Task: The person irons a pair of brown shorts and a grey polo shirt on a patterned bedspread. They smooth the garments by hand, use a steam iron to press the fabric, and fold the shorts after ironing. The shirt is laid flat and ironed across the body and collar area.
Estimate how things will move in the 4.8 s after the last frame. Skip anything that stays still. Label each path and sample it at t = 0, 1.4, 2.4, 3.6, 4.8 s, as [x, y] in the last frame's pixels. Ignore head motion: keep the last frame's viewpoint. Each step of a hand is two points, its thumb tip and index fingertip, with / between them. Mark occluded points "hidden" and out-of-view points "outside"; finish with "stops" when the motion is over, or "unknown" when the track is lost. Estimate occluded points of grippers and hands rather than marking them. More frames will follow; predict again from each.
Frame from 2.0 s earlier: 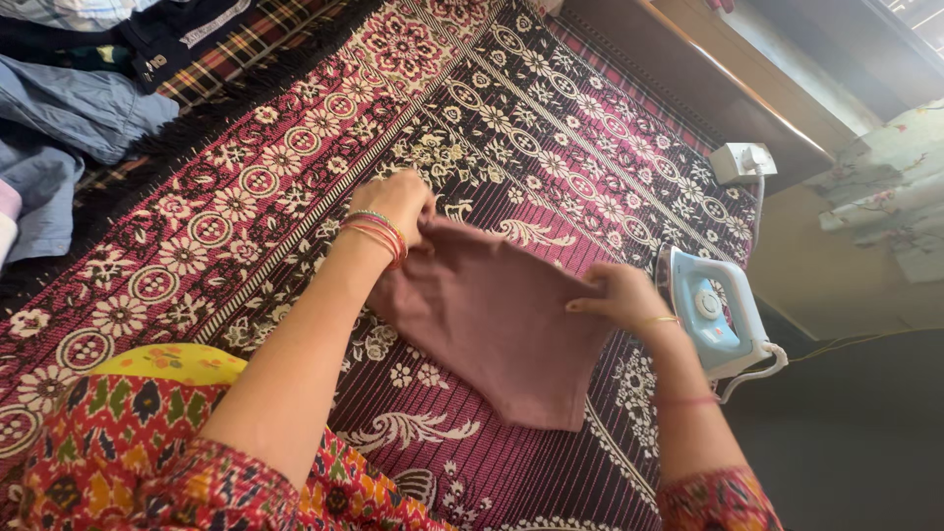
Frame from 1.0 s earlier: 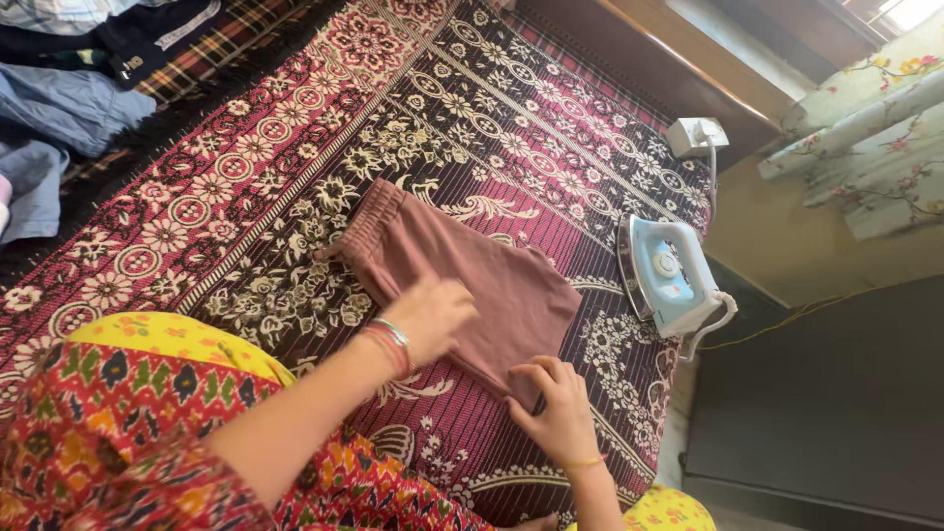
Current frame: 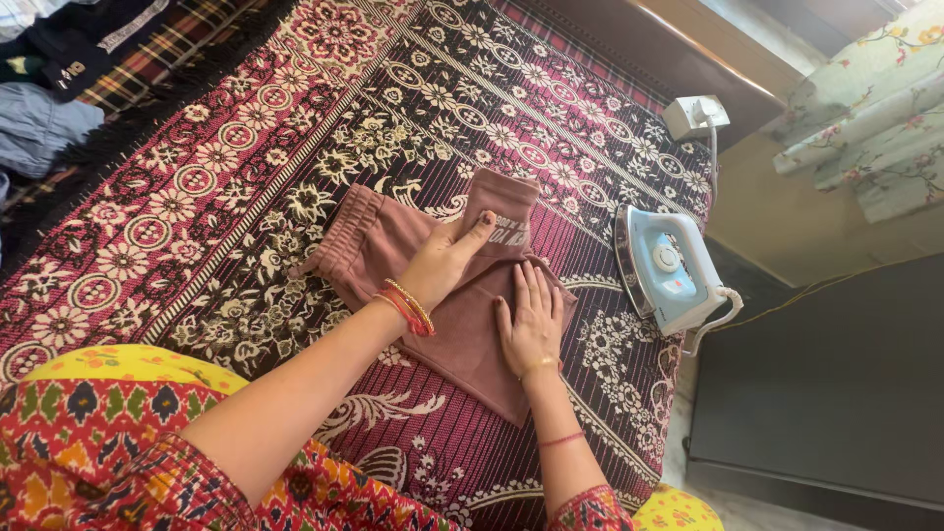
left hand: [488, 220]/[507, 219] [523, 250]/[537, 259] [530, 264]/[525, 251] [528, 262]/[531, 252] [543, 256]/[547, 236]
right hand: [500, 297]/[521, 263] [569, 312]/[572, 312] [539, 361]/[547, 367] [542, 291]/[564, 282] [553, 293]/[575, 267]

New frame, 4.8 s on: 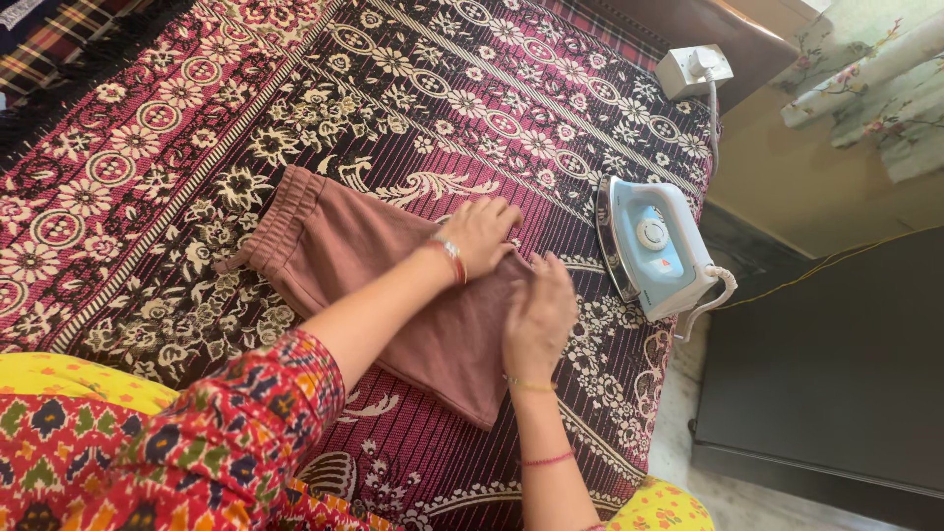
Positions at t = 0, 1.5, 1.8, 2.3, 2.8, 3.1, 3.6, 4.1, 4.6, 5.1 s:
brown shorts: [406, 295] [332, 284] [346, 275] [342, 282] [253, 272] [271, 307] [258, 260] [275, 245] [274, 241] [295, 256]
blue and white iron: [653, 246] [461, 228] [486, 359] [493, 237] [420, 345] [382, 250] [381, 318] [355, 307] [317, 297] [305, 318]
left hand: [509, 247]/[514, 225] [415, 433]/[429, 391] [449, 396]/[444, 368] [423, 410]/[434, 373] [306, 230]/[290, 202] [325, 234]/[303, 227] [286, 238]/[292, 248] [294, 240]/[296, 242] [284, 250]/[266, 231] [274, 230]/[263, 220]
right hand: [515, 287]/[539, 259] [448, 198]/[501, 203] [488, 343]/[525, 345] [485, 206]/[532, 220] [424, 327]/[466, 318] [378, 217]/[421, 221] [386, 293]/[439, 292] [359, 288]/[411, 289] [325, 278]/[377, 274] [320, 307]/[371, 292]

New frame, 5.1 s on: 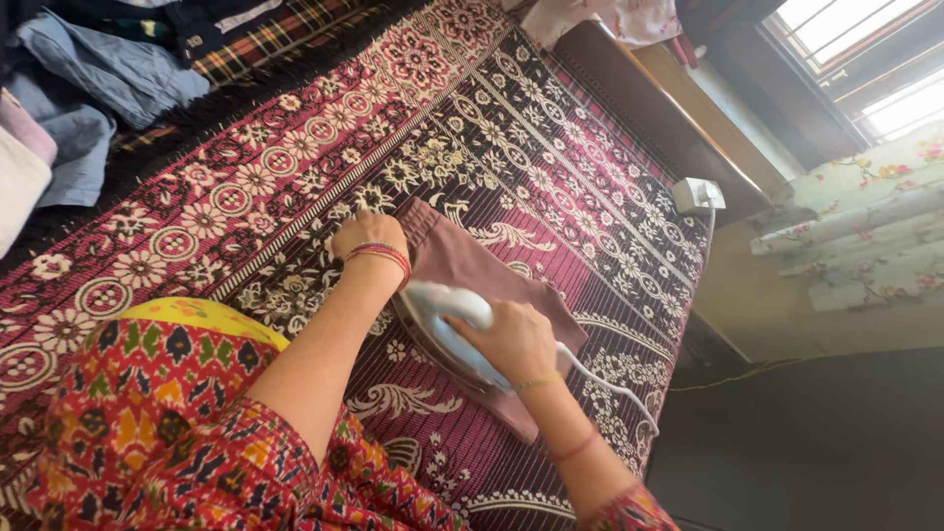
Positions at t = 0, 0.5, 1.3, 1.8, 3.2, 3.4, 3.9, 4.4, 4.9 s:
brown shorts: [475, 280] [461, 328] [510, 324] [510, 324] [566, 319] [597, 352] [387, 504] hidden hidden
blue and white iron: [454, 332] [484, 287] [537, 423] [626, 350] [645, 305] stops
left hand: [392, 244]/[380, 233] [404, 261]/[383, 245] [516, 301]/[525, 264] [517, 367]/[523, 315] [510, 341]/[515, 267] [508, 324]/[530, 285] unknown
right hand: [447, 324]/[482, 320] [480, 264]/[520, 276] [541, 417]/[572, 408] [628, 316]/[667, 343] [635, 360]/[646, 308] [681, 387]/[700, 368] [589, 263]/[600, 236] unknown

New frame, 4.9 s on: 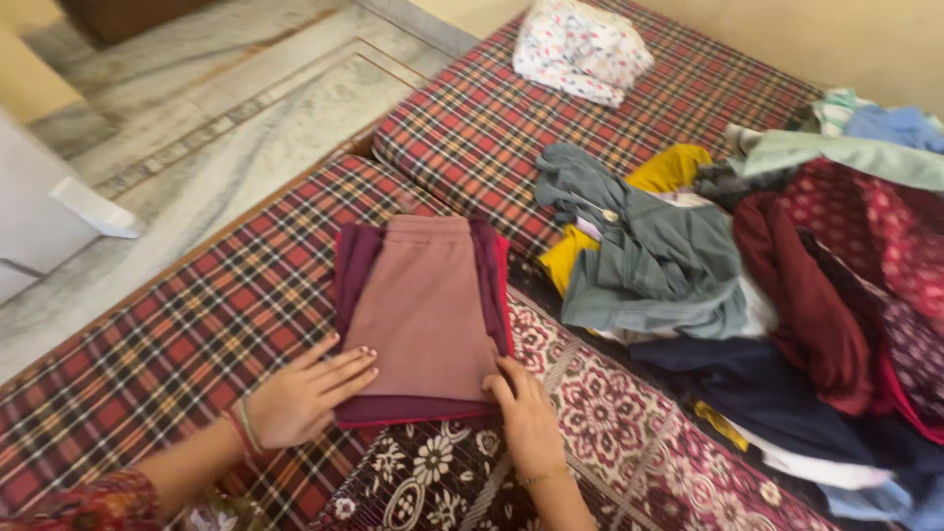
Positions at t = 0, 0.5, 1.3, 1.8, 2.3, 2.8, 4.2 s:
grey polo shirt: [645, 258] [645, 258] [656, 320] [680, 165] outside outside outside
left hand: [334, 407]/[373, 370] [509, 378]/[499, 324] [736, 366]/[709, 350] outside unknown
right hand: [506, 410]/[494, 388] [536, 402]/[525, 377] outside/[778, 515] [891, 494]/[901, 450] unknown

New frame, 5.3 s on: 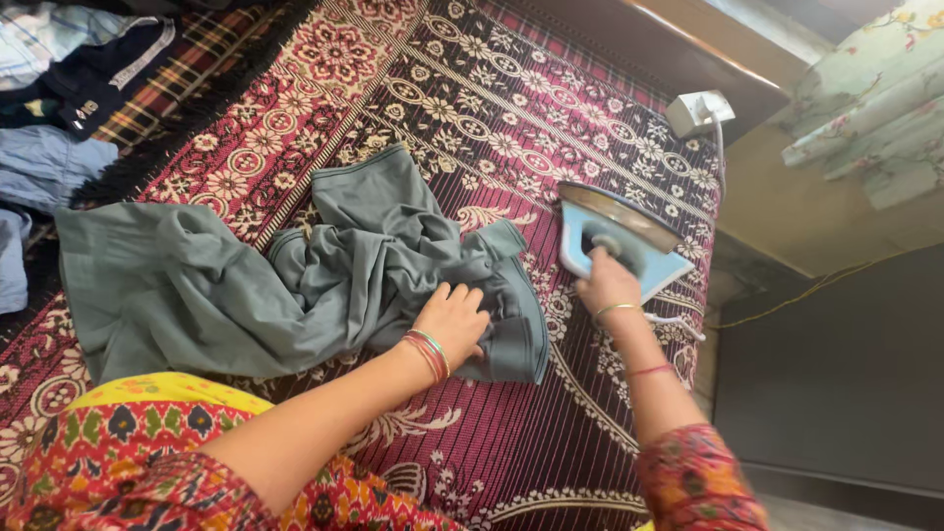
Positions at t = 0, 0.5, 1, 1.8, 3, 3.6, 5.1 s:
blue and white iron: [617, 239] [563, 398] [531, 279] [530, 434] [538, 353] [653, 221] [621, 225]
grey polo shirt: [317, 280] [320, 293] [310, 298] [315, 284] [301, 278] [314, 271] [300, 285]
left hand: [480, 359]/[482, 323] [490, 423]/[484, 426] [478, 459]/[476, 454] [478, 231]/[475, 226] [476, 321]/[481, 280] [509, 366]/[507, 304] [476, 302]/[474, 260]
right hand: [582, 278]/[595, 256] [567, 364]/[580, 379] [530, 238]/[540, 258] [522, 398]/[540, 400] [541, 319]/[557, 334] [594, 247]/[620, 235] [500, 353]/[531, 353]

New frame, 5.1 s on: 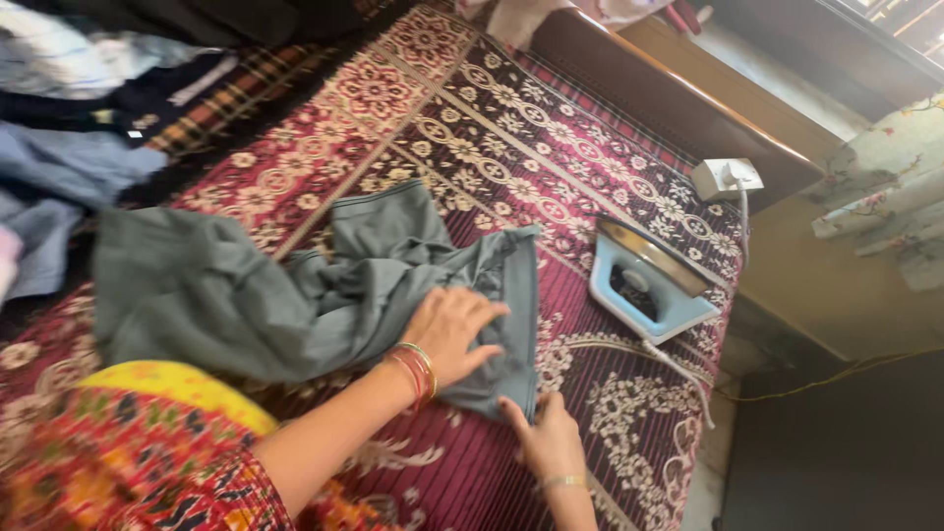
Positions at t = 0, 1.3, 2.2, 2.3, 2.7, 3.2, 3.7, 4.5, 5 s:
blue and white iron: [649, 283] [649, 283] [649, 283] [649, 283] [649, 283] [649, 283] [649, 283] [512, 401] [408, 308]
grey polo shirt: [325, 310] [371, 294] [300, 163] [332, 233] [345, 292] [340, 289] [333, 291] [315, 293] [315, 284]
left hand: [489, 349]/[492, 306] [352, 229]/[339, 198] [345, 210]/[366, 174] [431, 298]/[422, 296] [489, 423]/[475, 413] [493, 373]/[516, 338] [504, 439]/[513, 371] [420, 358]/[426, 352] [417, 375]/[410, 356]
right hand: [507, 403]/[539, 407] [536, 356]/[547, 367] [581, 160]/[590, 123] [571, 226]/[576, 213] [563, 352]/[582, 350] [509, 415]/[517, 424] [501, 397]/[527, 360] [581, 364]/[606, 377] [479, 270]/[521, 286]

